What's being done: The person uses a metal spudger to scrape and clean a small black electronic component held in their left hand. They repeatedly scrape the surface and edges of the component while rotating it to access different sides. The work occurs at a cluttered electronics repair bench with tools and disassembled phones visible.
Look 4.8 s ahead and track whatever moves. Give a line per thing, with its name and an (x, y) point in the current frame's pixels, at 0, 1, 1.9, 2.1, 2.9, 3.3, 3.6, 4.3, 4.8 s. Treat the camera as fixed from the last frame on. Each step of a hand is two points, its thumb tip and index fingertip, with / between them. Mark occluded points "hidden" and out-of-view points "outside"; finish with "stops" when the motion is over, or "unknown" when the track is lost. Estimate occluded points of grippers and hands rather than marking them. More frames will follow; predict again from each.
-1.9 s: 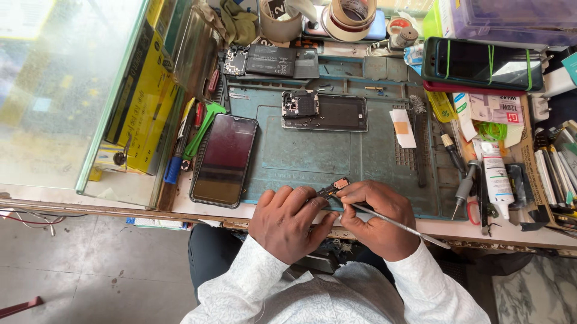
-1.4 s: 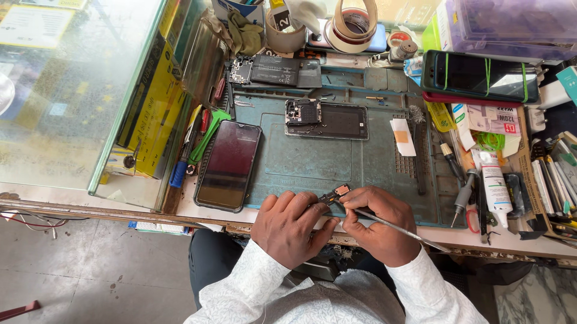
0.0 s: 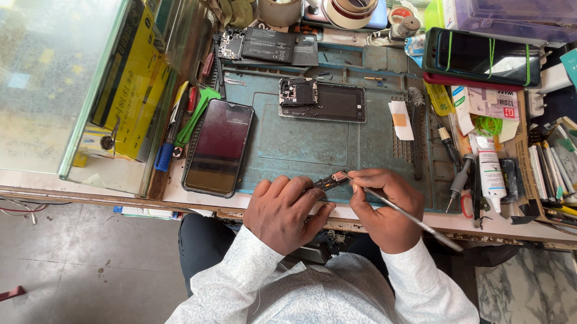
metal spudger: (403, 213) (376, 226) (376, 231) (379, 229) (397, 227) (372, 233) (377, 232) (385, 228) (397, 226)
left hand: (330, 207)/(318, 195) (328, 204)/(319, 191) (327, 204)/(321, 187) (325, 199)/(317, 178) (321, 186)/(313, 185) (321, 181)/(312, 168) (323, 191)/(314, 170) (321, 193)/(314, 178) (318, 193)/(306, 162)
right hand: (354, 187)/(359, 182) (350, 199)/(356, 191) (348, 201)/(355, 195) (349, 200)/(356, 195) (362, 203)/(368, 196) (344, 206)/(351, 199) (347, 204)/(354, 199) (354, 200)/(358, 195) (356, 205)/(363, 199)

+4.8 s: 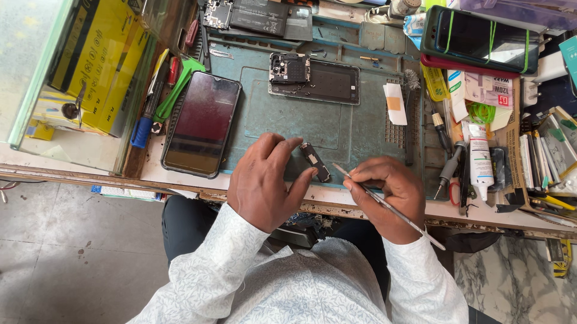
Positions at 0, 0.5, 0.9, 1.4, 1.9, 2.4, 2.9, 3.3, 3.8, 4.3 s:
metal spudger: (389, 207) (375, 214) (375, 214) (372, 212) (373, 214) (370, 212) (372, 214) (366, 213) (375, 215) (373, 213)
right hand: (348, 186)/(356, 180) (338, 192)/(345, 189) (338, 190)/(342, 187) stops

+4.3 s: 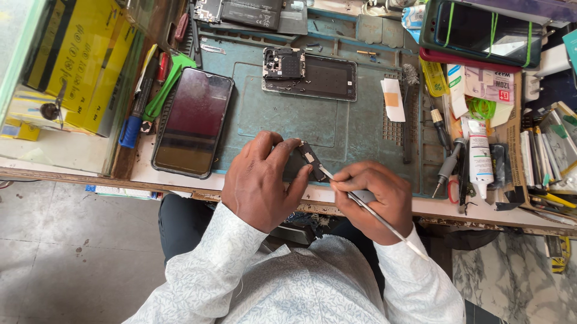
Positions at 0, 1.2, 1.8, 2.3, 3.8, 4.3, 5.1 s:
metal spudger: (374, 213) (371, 214) (367, 212) (377, 208) (371, 208) (370, 184) (363, 202)
small black phone component with copper patch: (311, 160) (312, 161) (312, 160) (312, 160) (302, 177) (314, 177) (311, 172)
left hand: (307, 170)/(296, 142) (308, 170)/(298, 142) (308, 170)/(297, 141) (306, 167)/(300, 143) (299, 191)/(301, 163) (302, 178)/(305, 166) (305, 170)/(303, 153)
right hand: (333, 187)/(342, 185) (331, 186)/(341, 185) (332, 186)/(342, 185) (340, 182)/(345, 180) (338, 185)/(346, 182) (353, 173)/(360, 175) (339, 173)/(345, 167)

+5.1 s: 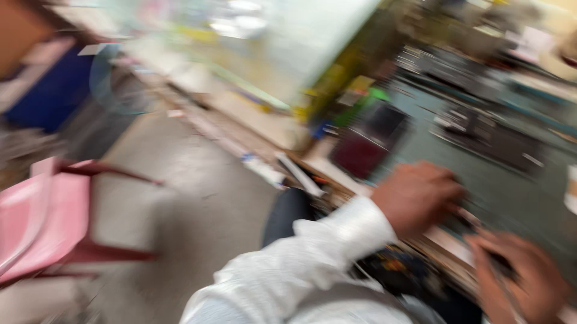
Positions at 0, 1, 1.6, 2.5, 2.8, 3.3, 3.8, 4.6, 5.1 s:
metal spudger: (500, 281) (524, 290) (516, 293) (510, 289) (511, 290) (514, 294) (538, 298) (539, 293) (514, 292)
left hand: (457, 214)/(462, 200) (447, 209)/(450, 200) (446, 211)/(453, 198) (441, 205)/(451, 200) (441, 206)/(450, 200) (439, 199)/(447, 195) (442, 203)/(445, 195) (440, 211)/(444, 207) (434, 214)/(435, 210)
right hand: (480, 238)/(492, 236) (484, 244)/(498, 244) (480, 242)/(498, 244) (472, 244)/(487, 247) (473, 242)/(489, 249) (476, 247)/(491, 250) (489, 258)/(498, 246) (489, 245)/(493, 239) (474, 247)/(477, 241)

